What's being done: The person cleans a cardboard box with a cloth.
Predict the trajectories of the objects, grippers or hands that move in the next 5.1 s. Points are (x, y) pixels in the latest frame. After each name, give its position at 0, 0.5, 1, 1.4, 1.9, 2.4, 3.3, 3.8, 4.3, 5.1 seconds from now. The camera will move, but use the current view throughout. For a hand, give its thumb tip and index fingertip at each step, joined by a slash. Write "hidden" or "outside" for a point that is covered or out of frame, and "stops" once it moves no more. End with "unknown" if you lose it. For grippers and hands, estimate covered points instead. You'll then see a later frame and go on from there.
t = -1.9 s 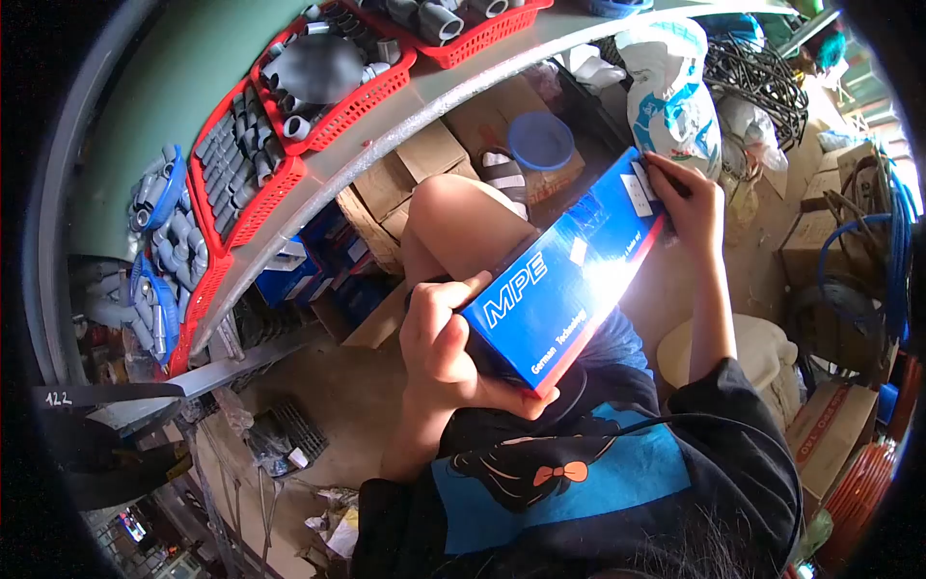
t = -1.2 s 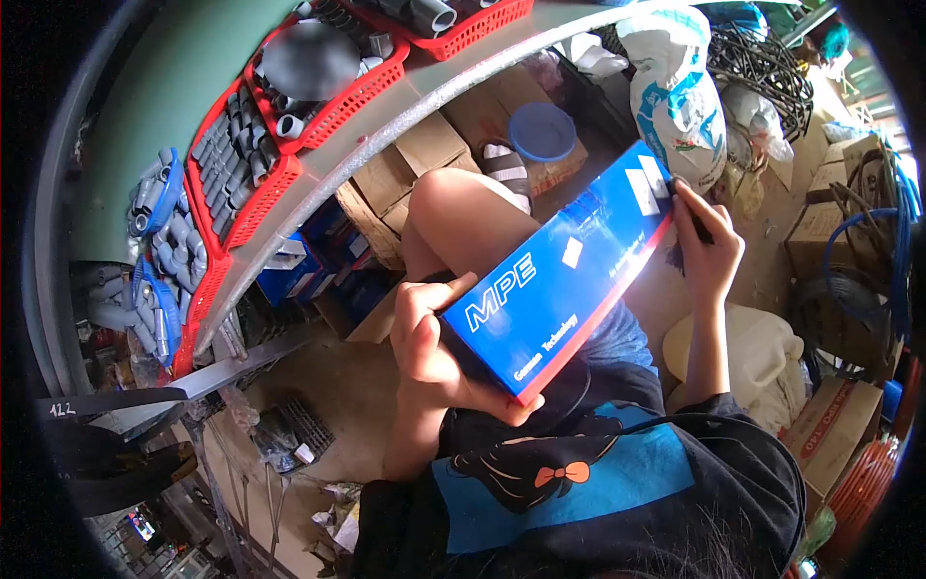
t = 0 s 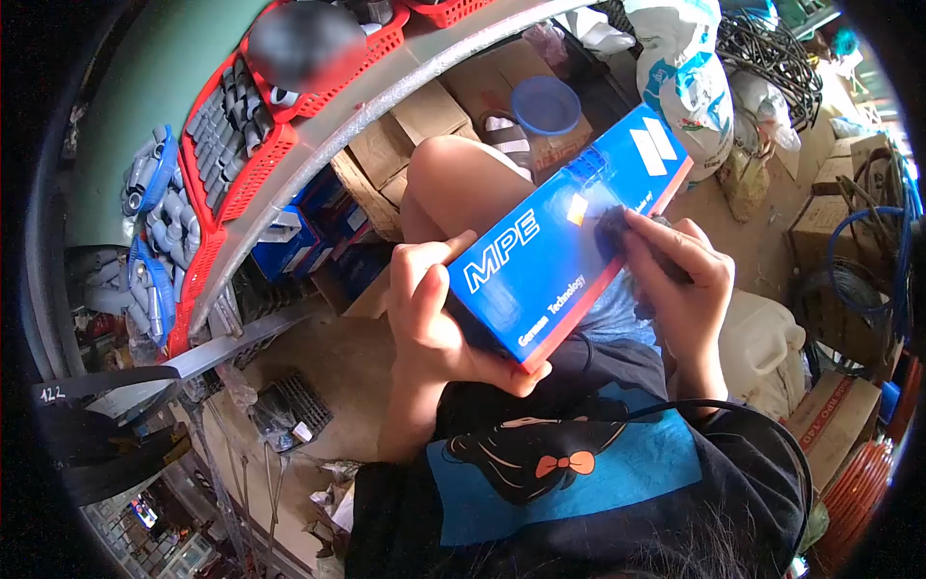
blue MPE cardboard box: (570, 236) (567, 236) (563, 239) (560, 239) (561, 235) (554, 242) (514, 205) (525, 237) stops
dark patterned cloth: (637, 243) (597, 266) (580, 276) (627, 229) (583, 221) (531, 245) (557, 253) (530, 317) (556, 311) (665, 239)
left hand: (552, 360)/(436, 252) (562, 360)/(434, 250) (553, 375)/(434, 270) (552, 371)/(440, 268) (546, 375)/(442, 266) (550, 371)/(416, 284) (523, 356)/(540, 356) (399, 256)/(393, 222) (405, 267)/(405, 236) (395, 271)/(395, 236)
right hand: (627, 251)/(628, 215) (590, 301)/(578, 258) (580, 311)/(563, 273) (614, 236)/(611, 198) (582, 251)/(567, 212) (531, 295)/(510, 252) (558, 276)/(554, 242) (531, 359)/(508, 332) (547, 346)/(530, 322) (653, 223)/(654, 201)

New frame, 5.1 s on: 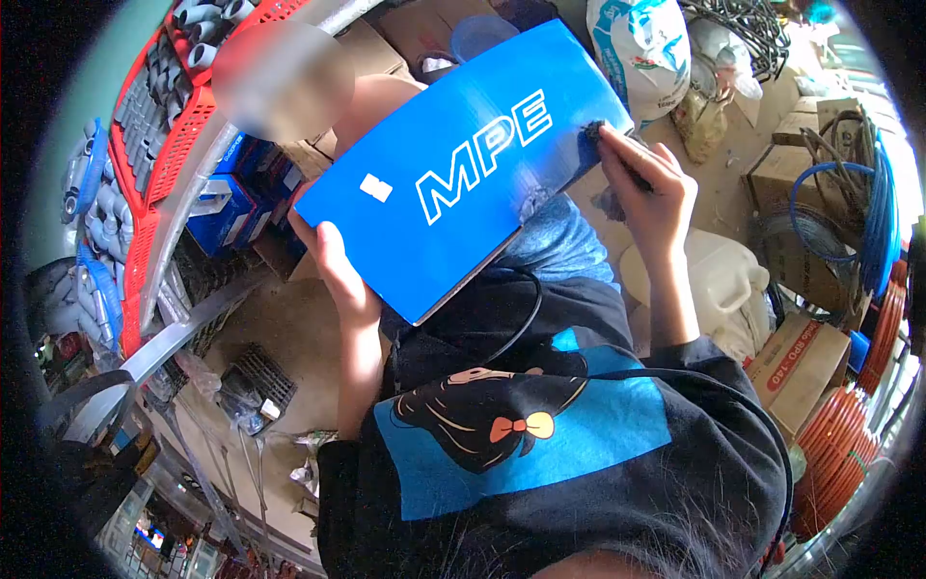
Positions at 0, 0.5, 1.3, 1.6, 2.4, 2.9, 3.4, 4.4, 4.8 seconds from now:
dark patterned cloth: (619, 165) (624, 140) (561, 132) (569, 106) (558, 89) (513, 131) (456, 161) (487, 154) (521, 152)
left hand: (318, 220)/(318, 184) (319, 219)/(322, 185) (317, 221)/(324, 185) (316, 218)/(323, 183) (324, 211)/(327, 176) (322, 202)/(331, 169) (309, 212)/(328, 172) (311, 197)/(335, 171) (312, 194)/(337, 171)
right hand: (605, 149)/(605, 124) (606, 116)/(610, 91) (542, 140)/(533, 111) (541, 104)/(538, 77) (488, 69)/(480, 46) (404, 154)/(389, 128) (347, 229)/(319, 199) (394, 227)/(357, 208) (431, 221)/(400, 194)

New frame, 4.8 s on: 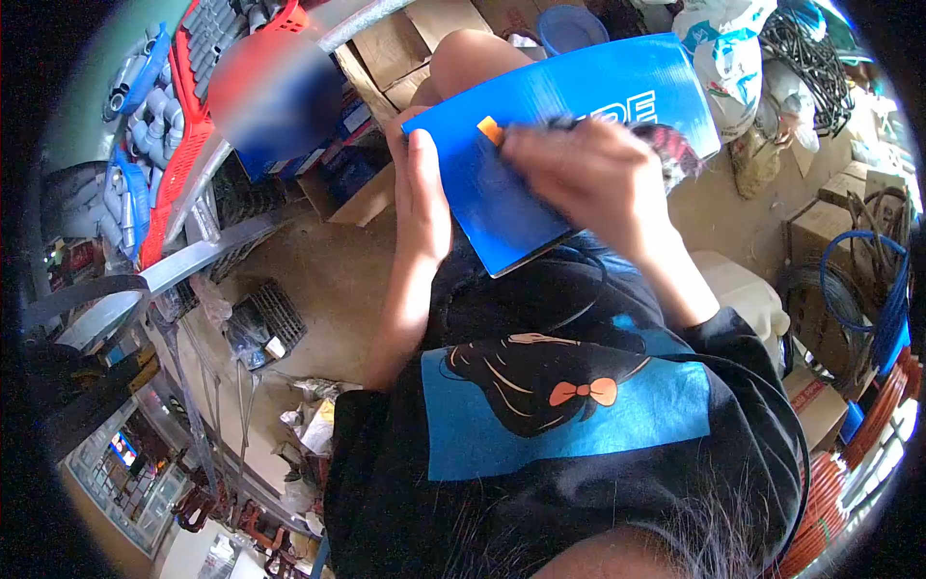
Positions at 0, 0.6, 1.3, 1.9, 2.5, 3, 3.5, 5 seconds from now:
blue MPE cardboard box: (557, 142) (555, 142) (559, 144) (614, 125) (598, 147) (584, 137) (586, 143) (584, 149)
dark patterned cloth: (637, 142) (650, 148) (665, 155) (599, 157) (616, 114) (629, 90) (624, 148) (737, 125)
left hand: (408, 128)/(433, 114) (398, 139)/(425, 120) (396, 156)/(419, 125) (575, 269)/(494, 265) (525, 291)/(487, 230) (526, 254)/(486, 223) (506, 253)/(466, 226) (524, 220)/(479, 234)
right hand: (534, 183)/(515, 148) (600, 214)/(578, 190) (632, 200)/(619, 174) (577, 249)/(555, 208) (607, 174)/(594, 135) (594, 149)/(577, 102) (568, 217)/(541, 181) (723, 95)/(726, 68)

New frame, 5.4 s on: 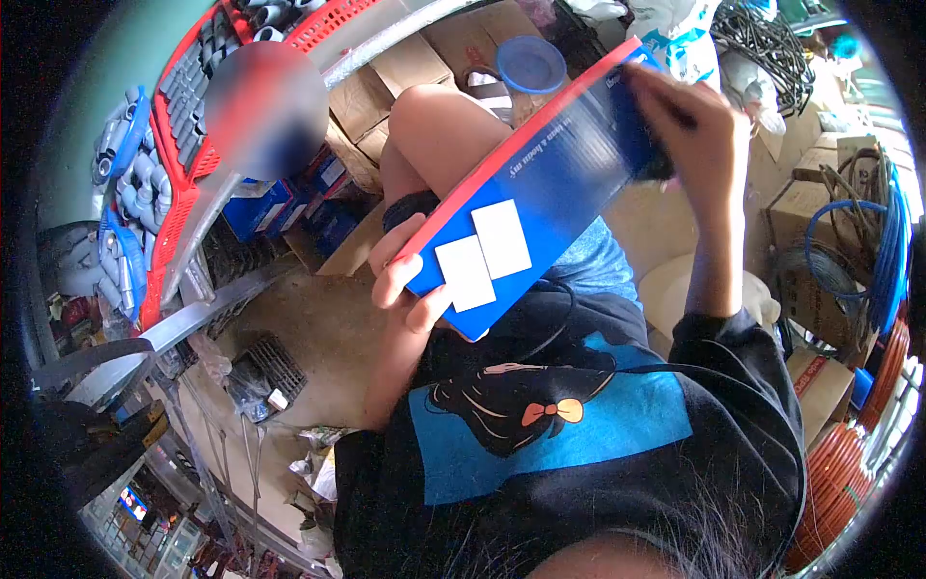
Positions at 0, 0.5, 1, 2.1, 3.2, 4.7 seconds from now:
blue MPE cardboard box: (530, 191) (540, 185) (537, 186) (212, 317) (298, 266) (298, 266)
blue MPE cardboard box: hidden hidden hidden (274, 165) (274, 165) (309, 126)
dark patterned cloth: (660, 130) (657, 89) (669, 98) (672, 130) (728, 105) (574, 61)
left hand: (490, 298)/(447, 284) (502, 328)/(468, 277) (496, 329)/(462, 281) (256, 377)/(168, 375) (365, 189)/(356, 179) (346, 184)/(322, 147)
right hand: (633, 95)/(623, 64) (626, 64)/(620, 46) (646, 53)/(646, 40) (708, 86)/(695, 74) (812, 112)/(829, 113) (574, 78)/(583, 77)

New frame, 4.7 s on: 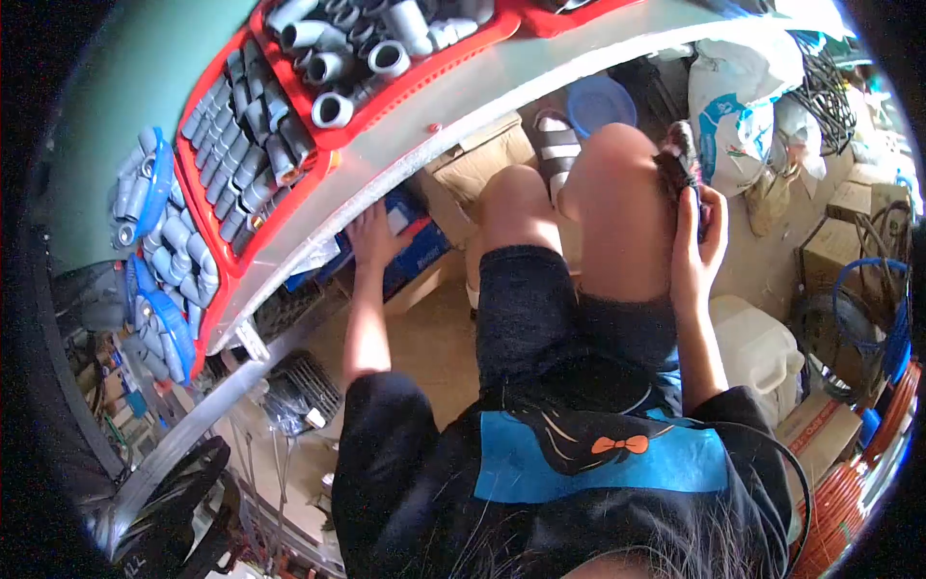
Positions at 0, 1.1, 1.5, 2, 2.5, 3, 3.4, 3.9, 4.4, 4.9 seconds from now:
blue MPE cardboard box: (391, 220) outside outside outside outside outside outside outside outside outside
dark patterned cloth: (683, 171) (680, 255) (552, 310) (494, 301) (500, 244) (510, 309) (512, 298) (557, 266) (575, 302) (581, 215)
left hand: (407, 238)/(380, 196) (606, 304)/(481, 275) (535, 311)/(446, 198) (568, 292)/(345, 226) (537, 271)/(295, 229) (550, 299)/(351, 261) (583, 311)/(397, 241) (533, 258)/(346, 186) (547, 296)/(361, 229) (538, 284)/(351, 209)
right hand: (682, 195)/(687, 189) (708, 288)/(743, 211) (555, 349)/(563, 223) (484, 309)/(429, 225) (496, 256)/(449, 219) (531, 315)/(472, 310) (560, 327)/(523, 338) (569, 295)/(527, 280) (576, 331)/(524, 313) (575, 247)/(528, 191)

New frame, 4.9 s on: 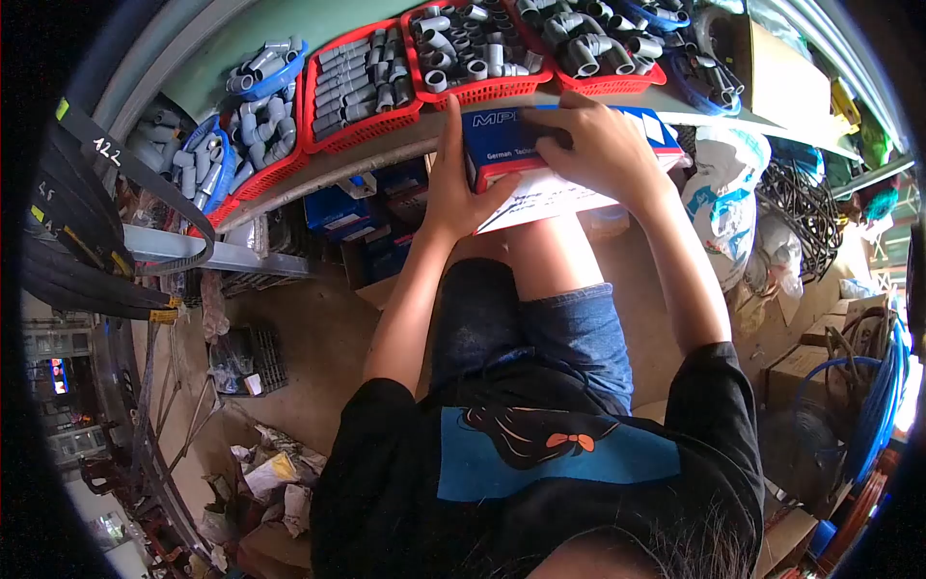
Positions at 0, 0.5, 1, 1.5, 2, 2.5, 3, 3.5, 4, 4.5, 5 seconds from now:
blue MPE cardboard box: (567, 162) (548, 158) (545, 164) (539, 162) stops
dark patterned cloth: (550, 130) (504, 125) (509, 142) (544, 110) (510, 128) (573, 107) (585, 119) (587, 115) (534, 151) (604, 119) (608, 119)
left hand: (519, 178)/(447, 95) (492, 181)/(419, 116) (484, 207)/(436, 146) (485, 209)/(431, 148) (489, 201)/(433, 139) (490, 200)/(440, 137) (487, 211)/(434, 148) (494, 213)/(439, 152) (488, 197)/(431, 144) (486, 194)/(436, 136) (480, 188)/(434, 131)
right hand: (544, 143)/(528, 115) (498, 145)/(479, 127) (512, 163)/(493, 140) (553, 136)/(528, 116) (529, 152)/(504, 142) (575, 125)/(556, 108) (597, 148)/(579, 129) (587, 151)/(574, 128) (528, 205)/(507, 176) (614, 147)/(598, 127) (612, 149)/(601, 127)

